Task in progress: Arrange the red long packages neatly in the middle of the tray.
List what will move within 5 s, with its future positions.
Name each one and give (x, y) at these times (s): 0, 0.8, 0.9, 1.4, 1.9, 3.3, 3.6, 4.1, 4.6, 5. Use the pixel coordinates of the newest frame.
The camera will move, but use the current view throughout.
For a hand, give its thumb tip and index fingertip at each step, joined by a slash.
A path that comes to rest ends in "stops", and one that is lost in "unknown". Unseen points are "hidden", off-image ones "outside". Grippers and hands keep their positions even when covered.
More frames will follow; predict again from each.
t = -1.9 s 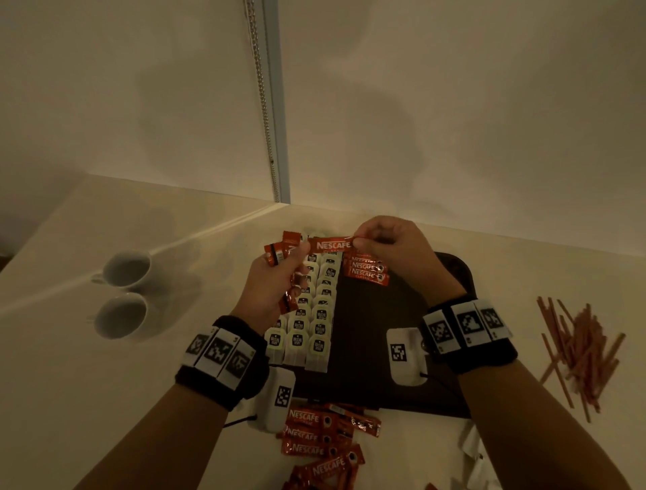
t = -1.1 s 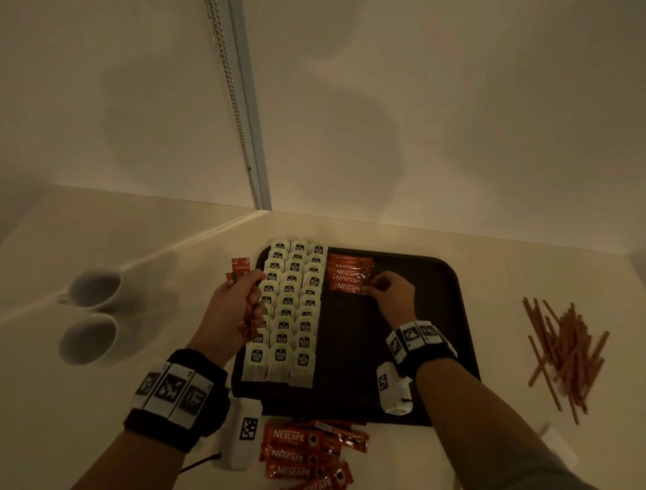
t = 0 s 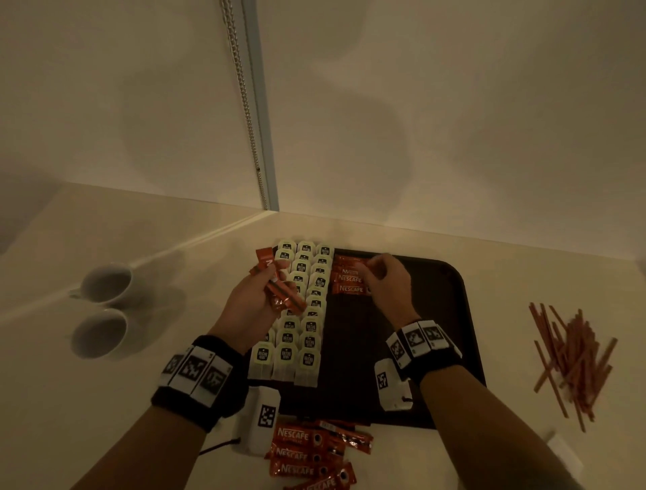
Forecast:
red Nescafe sachet: (286, 294) (281, 258) (286, 259) (288, 261) (292, 262) (352, 291) (350, 292) (351, 296) (351, 301) (351, 301)
red Nescafe sachet: (265, 261) (252, 255) (256, 256) (253, 259) (255, 260) (257, 282) (272, 276) (311, 256) (300, 268) (296, 263)
left hand: (273, 265)/(289, 267) (281, 253)/(281, 256) (286, 258)/(284, 260) (287, 264)/(285, 262) (287, 263)/(289, 259) (260, 278)/(268, 280) (275, 289)/(283, 282) (310, 283)/(311, 277) (291, 280)/(298, 266) (291, 269)/(295, 255)
right hand: (356, 266)/(366, 266) (308, 257)/(302, 255) (315, 248)/(308, 250) (313, 254)/(312, 250) (309, 257)/(304, 247) (369, 291)/(374, 285) (369, 291)/(375, 283) (301, 266)/(302, 248) (310, 251)/(308, 244) (320, 252)/(318, 244)

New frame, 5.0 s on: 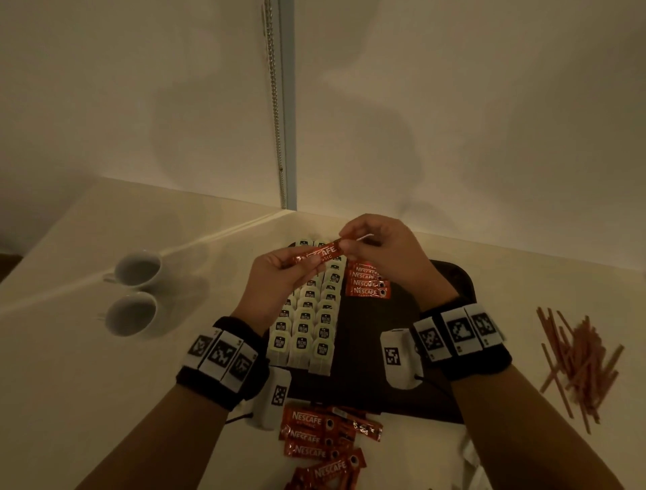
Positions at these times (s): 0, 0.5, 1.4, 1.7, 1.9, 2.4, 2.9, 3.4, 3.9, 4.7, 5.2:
red Nescafe sachet: (319, 254) (339, 260) (366, 290) stops
bunch of red Nescafe sachets: (317, 432) (317, 432) (317, 432) (317, 432) (317, 432) (307, 433) (317, 430) (318, 427) (310, 366) (316, 272) (306, 257)
left hand: (315, 259)/(318, 246) (335, 261)/(333, 248) (211, 375)/(225, 371) (200, 403)/(212, 401) (188, 410)/(203, 407) (174, 476)/(188, 473) outside outside (216, 427)/(222, 407) (330, 262)/(354, 268) (318, 239)/(336, 249)
right hand: (341, 244)/(340, 236) (360, 261)/(359, 256) (383, 293)/(388, 287) (382, 294)/(390, 287) (375, 293)/(387, 285) (304, 468)/(299, 404) (305, 449)/(303, 406) (305, 459)/(300, 415) (307, 379)/(300, 366) (318, 290)/(309, 269) (324, 282)/(323, 276)

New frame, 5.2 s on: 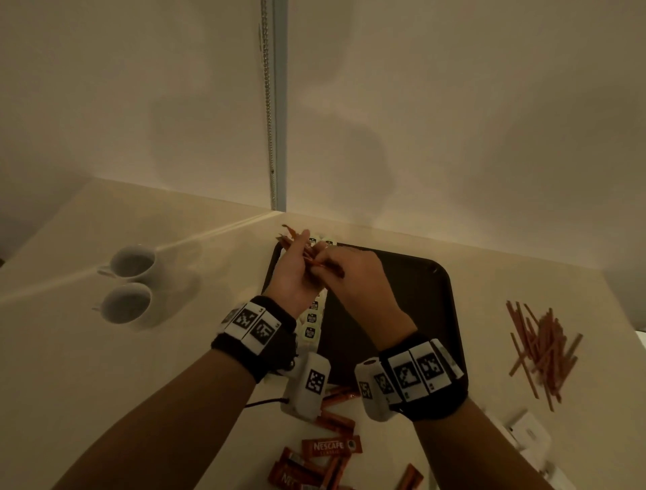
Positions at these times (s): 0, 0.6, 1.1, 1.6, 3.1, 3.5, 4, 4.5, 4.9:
bunch of red Nescafe sachets: (296, 245) (291, 241) (291, 239) (293, 238) (208, 281) (209, 278) (238, 294) (296, 259) (291, 246)
red Nescafe sachet: hidden (332, 251) (340, 249) (342, 251) (353, 282) stops
red Nescafe sachet: (340, 375) (340, 375) (340, 375) (340, 375) (340, 375) (340, 375) (344, 364) (342, 273) (330, 261)
left hand: (307, 230)/(323, 240) (316, 235)/(313, 249) (318, 243)/(316, 242) (317, 241)/(313, 242) (228, 282)/(232, 291) (227, 278)/(232, 287) (255, 287)/(257, 295) (320, 270)/(318, 270) (315, 253)/(315, 249)
right hand: (313, 265)/(311, 260) (344, 256)/(343, 250) (361, 250)/(356, 244) (356, 256)/(352, 250) (366, 287)/(371, 282) (355, 298)/(360, 290) (347, 361)/(342, 353) (327, 285)/(335, 264) (345, 264)/(343, 257)

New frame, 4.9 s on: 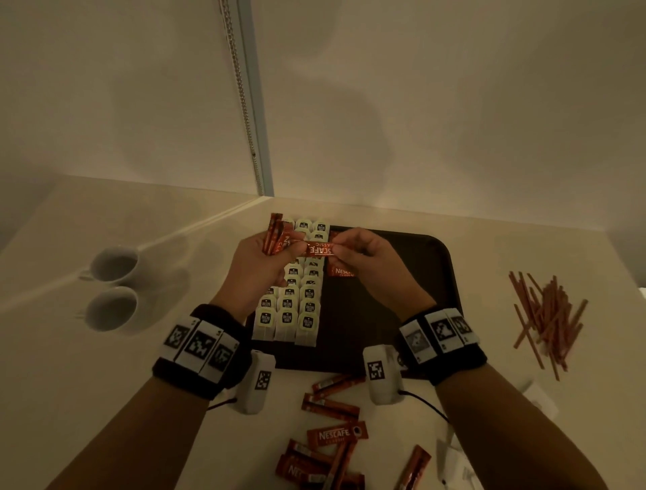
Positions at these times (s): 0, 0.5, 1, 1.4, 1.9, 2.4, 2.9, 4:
bunch of red Nescafe sachets: (277, 236) (279, 246) (268, 243) (267, 220) (288, 230) (270, 231) (255, 261) (286, 245)
red Nescafe sachet: (321, 249) (317, 263) (313, 243) (314, 231) (319, 236) (332, 250) (349, 278) hidden
left hand: (303, 243)/(303, 238) (303, 255)/(302, 255) (292, 242)/(291, 244) (298, 221)/(297, 225) (319, 239)/(312, 233) (293, 228)/(295, 240) (260, 251)/(269, 250) (302, 246)/(307, 239)
right hand: (337, 252)/(334, 244) (314, 263)/(316, 252) (331, 235)/(326, 227) (333, 228)/(329, 221) (334, 236)/(327, 227) (359, 243)/(353, 239) (366, 278)/(367, 272) (313, 254)/(315, 246)

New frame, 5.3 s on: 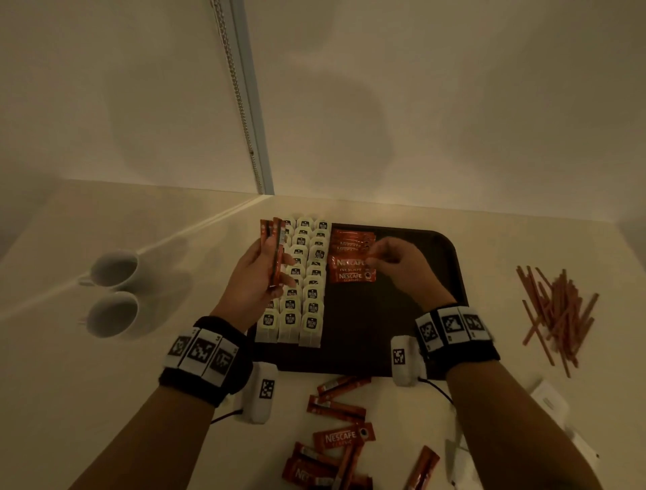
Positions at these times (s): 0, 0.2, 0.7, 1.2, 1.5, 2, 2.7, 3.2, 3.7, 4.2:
red Nescafe sachet: (352, 263) (353, 288) (350, 279) stops
red Nescafe sachet: hidden hidden hidden hidden hidden hidden (305, 245) (312, 244) (323, 250) (350, 263)
red Nescafe sachet: hidden hidden hidden hidden hidden hidden (258, 232) (264, 238) (274, 236) (273, 230)
left hand: (271, 235)/(288, 237) (265, 237)/(281, 236) (259, 238)/(281, 242) (260, 238)/(281, 243) (262, 238)/(284, 243) (279, 248)/(294, 244) (289, 235)/(295, 236) (301, 246)/(306, 234) (310, 250)/(312, 246) (272, 229)/(292, 247)
right hand: (368, 261)/(369, 257) (368, 287)/(371, 281) (363, 281)/(367, 273) (361, 275)/(366, 268) (363, 276)/(367, 269) (357, 266)/(363, 261) (308, 258)/(314, 238) (328, 236)/(327, 223) (343, 246)/(343, 236) (369, 266)/(369, 261)

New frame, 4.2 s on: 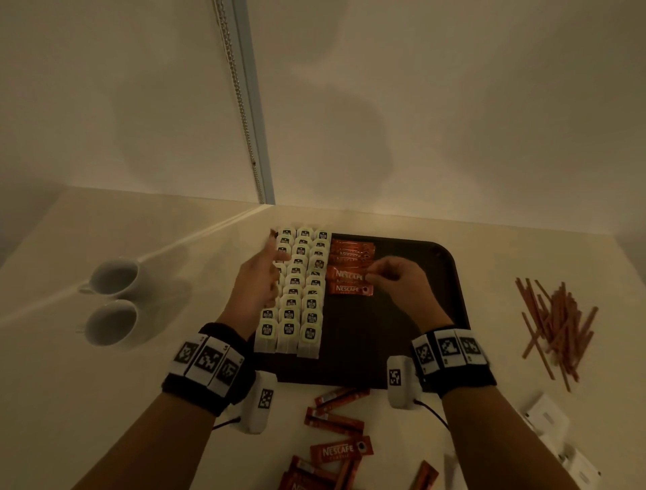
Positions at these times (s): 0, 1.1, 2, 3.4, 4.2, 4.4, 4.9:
red Nescafe sachet: (349, 274) (349, 294) (348, 300) (348, 300) hidden hidden hidden
red Nescafe sachet: (274, 240) (299, 262) (308, 275) (314, 253) (349, 299) stops
left hand: (272, 239)/(292, 257) (282, 274)/(284, 259) (308, 261)/(311, 252) (309, 250)/(308, 240) (186, 366)/(201, 359) (173, 386)/(188, 379) (155, 425)/(170, 419)
right hand: (368, 276)/(369, 272) (364, 293)/(371, 285) (311, 274)/(311, 243) (337, 256)/(333, 250) (365, 304)/(365, 299) (363, 299)/(365, 292) (357, 296)/(366, 291)

